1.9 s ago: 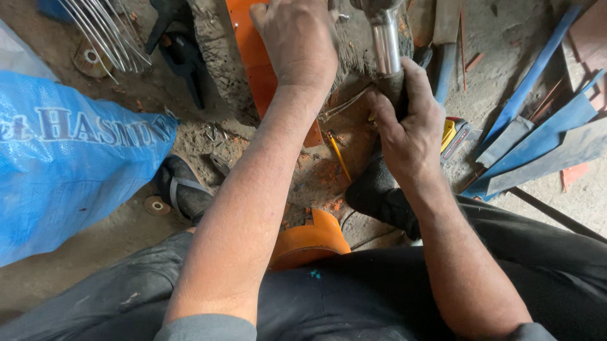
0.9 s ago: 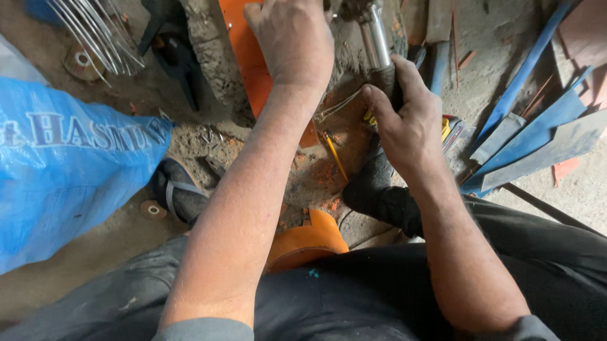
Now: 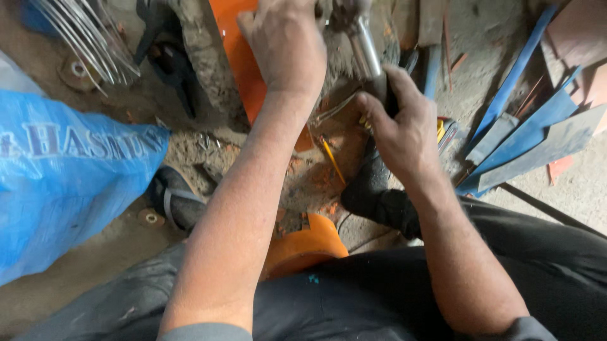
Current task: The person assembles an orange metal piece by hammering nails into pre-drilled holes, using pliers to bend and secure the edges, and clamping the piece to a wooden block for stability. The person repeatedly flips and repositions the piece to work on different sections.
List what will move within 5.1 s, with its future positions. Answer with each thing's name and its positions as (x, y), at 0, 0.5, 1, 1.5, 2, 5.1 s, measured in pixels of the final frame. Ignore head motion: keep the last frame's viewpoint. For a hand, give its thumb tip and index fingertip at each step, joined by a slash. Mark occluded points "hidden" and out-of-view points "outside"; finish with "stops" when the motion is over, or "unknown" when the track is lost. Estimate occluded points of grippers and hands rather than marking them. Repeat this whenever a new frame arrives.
steel hammer with black grip: (372, 72) (385, 67) (387, 65) (379, 67) stops
left hand: (307, 3)/(313, 6) (320, 9)/(313, 4) (319, 9)/(312, 8) (313, 10)/(310, 5) (309, 11)/(310, 8) (312, 1)/(307, 1)
right hand: (363, 95)/(379, 68) (369, 90)/(387, 60) (370, 90)/(388, 57) (365, 88)/(382, 61) (367, 94)/(380, 65) (365, 85)/(380, 59)

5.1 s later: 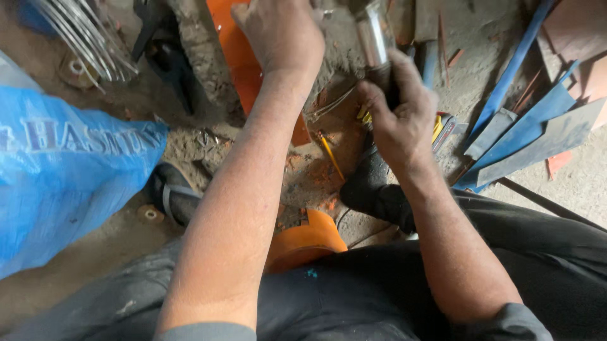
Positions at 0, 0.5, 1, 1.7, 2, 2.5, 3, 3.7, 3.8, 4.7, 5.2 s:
steel hammer with black grip: (377, 63) (379, 66) (373, 63) (379, 65) (379, 70) (388, 61) (383, 52) (385, 102) stops
thin metal wire nail: (327, 12) (328, 18) (330, 18) (334, 18) (335, 18) (334, 16) (341, 56) (362, 171) (354, 195) outside outside
right hand: (363, 81)/(377, 54) (368, 83)/(378, 63) (364, 85)/(379, 60) (367, 87)/(380, 66) (367, 88)/(383, 62) (369, 79)/(382, 61) (371, 74)/(400, 42) (370, 183)/(365, 170) (362, 211)/(361, 204) outside outside

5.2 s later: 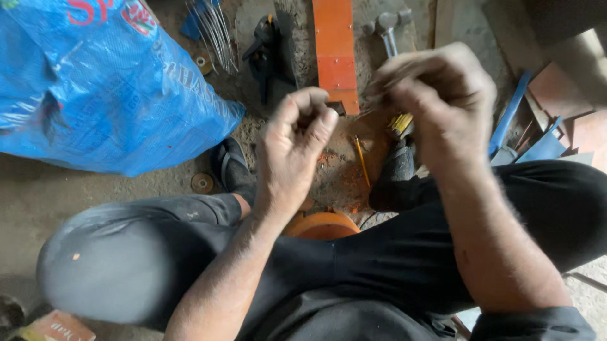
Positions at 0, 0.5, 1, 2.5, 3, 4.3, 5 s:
long orange riveted piece: (334, 30) (334, 30) (337, 34) (325, 37) (267, 60) (251, 68) (249, 61)
left hand: (330, 119)/(328, 107) (318, 98)/(307, 91) (324, 93)/(315, 93) (246, 82)/(298, 60) (208, 54)/(302, 52) (201, 39)/(251, 20) (232, 57)/(268, 30)
right hand: (397, 89)/(402, 80) (380, 93)/(380, 92) (357, 114)/(359, 105) (351, 124)/(342, 104) (331, 150)/(321, 128) (344, 157)/(340, 117) (344, 161)/(334, 132)

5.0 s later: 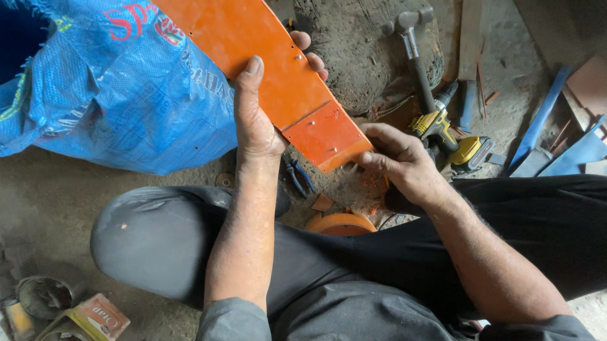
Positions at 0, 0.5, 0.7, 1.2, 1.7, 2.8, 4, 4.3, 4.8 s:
long orange riveted piece: (266, 66) (273, 59) (281, 58) (263, 64) (290, 51) (323, 88) (380, 112) (379, 110) (383, 118)
left hand: (253, 62)/(286, 35) (278, 74)/(298, 40) (295, 79)/(321, 57) (272, 69)/(289, 31) (319, 88)/(330, 65) (323, 89)/(333, 72) (375, 144)/(361, 89) (388, 148)/(366, 100) (388, 161)/(368, 99)
right hand: (361, 160)/(352, 131) (362, 161)/(346, 143) (358, 155)/(347, 140) (354, 153)/(346, 142) (359, 144)/(353, 131) (386, 134)/(389, 107) (400, 119)/(401, 93) (388, 121)/(395, 89) (389, 150)/(410, 62)

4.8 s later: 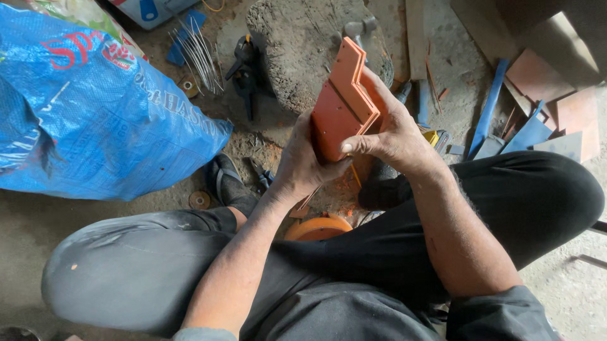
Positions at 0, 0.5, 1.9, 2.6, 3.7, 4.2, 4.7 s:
long orange riveted piece: (338, 123) (343, 126) (344, 131) (339, 135) (346, 123) (330, 131) (85, 120)
left hand: (349, 163)/(323, 107) (355, 169)/(329, 107) (351, 166)/(318, 114) (353, 161)/(312, 119) (356, 144)/(328, 109) (329, 133)/(327, 123) (100, 137)/(92, 131)
right hand: (344, 153)/(354, 69) (364, 160)/(351, 68) (349, 147)/(346, 89) (350, 138)/(341, 93) (370, 117)/(360, 78) (337, 117)/(327, 78) (241, 105)/(251, 93)

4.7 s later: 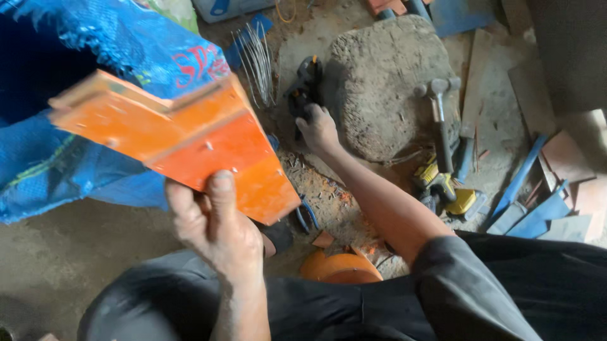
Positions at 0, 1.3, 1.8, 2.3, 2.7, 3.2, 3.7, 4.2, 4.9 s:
long orange riveted piece: (204, 147) (361, 165) (384, 186) (380, 190) (391, 193) (403, 196) (403, 187) (392, 224) (390, 233)
dark spring clamp with orange pads: (308, 78) (453, 159) (434, 205) (433, 202) (428, 209) (432, 208) (462, 176) (456, 207) (458, 225)
left hand: (220, 173)/(205, 159) (355, 150)/(353, 138) (384, 173)/(378, 161) (381, 176)/(375, 165) (392, 184)/(386, 172) (404, 193)/(400, 185) (411, 195)/(401, 188) (360, 195)/(410, 153) (357, 219)/(412, 185)
right hand: (298, 118)/(310, 107) (449, 197)/(429, 151) (437, 241)/(435, 190) (436, 241)/(438, 190) (435, 247)/(429, 198) (440, 233)/(447, 179) (404, 217)/(403, 190) (397, 236)/(387, 209) (390, 248)/(386, 231)

